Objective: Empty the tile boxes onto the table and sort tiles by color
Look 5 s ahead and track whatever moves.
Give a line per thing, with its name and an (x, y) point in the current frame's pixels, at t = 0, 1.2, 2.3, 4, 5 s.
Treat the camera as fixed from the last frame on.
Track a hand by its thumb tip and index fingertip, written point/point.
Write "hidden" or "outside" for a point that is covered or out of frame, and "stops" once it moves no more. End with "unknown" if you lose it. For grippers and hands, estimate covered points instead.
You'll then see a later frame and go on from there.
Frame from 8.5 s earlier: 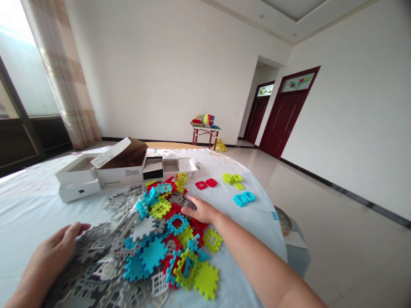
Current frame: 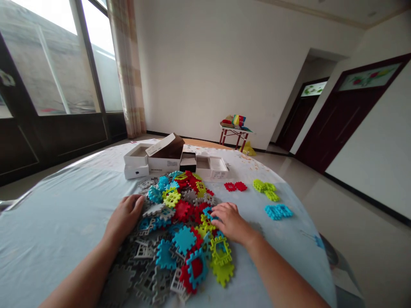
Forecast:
heap of mixed-color tiles: (173, 235) (170, 233) (160, 235) (175, 228) (175, 228)
left hand: (145, 197)/(145, 197) (137, 197)/(141, 198) (132, 196)/(139, 199) (135, 193)/(144, 194) unknown
right hand: (213, 222)/(211, 219) (169, 227)/(172, 219) (162, 220)/(159, 225) (215, 200)/(211, 194) (199, 207)/(197, 207)

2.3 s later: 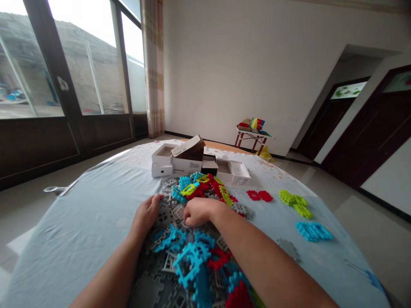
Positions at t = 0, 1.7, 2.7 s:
heap of mixed-color tiles: (189, 240) (207, 235) (207, 235)
right hand: (188, 223)/(185, 227) (240, 208)/(234, 201) (224, 214)/(222, 213)

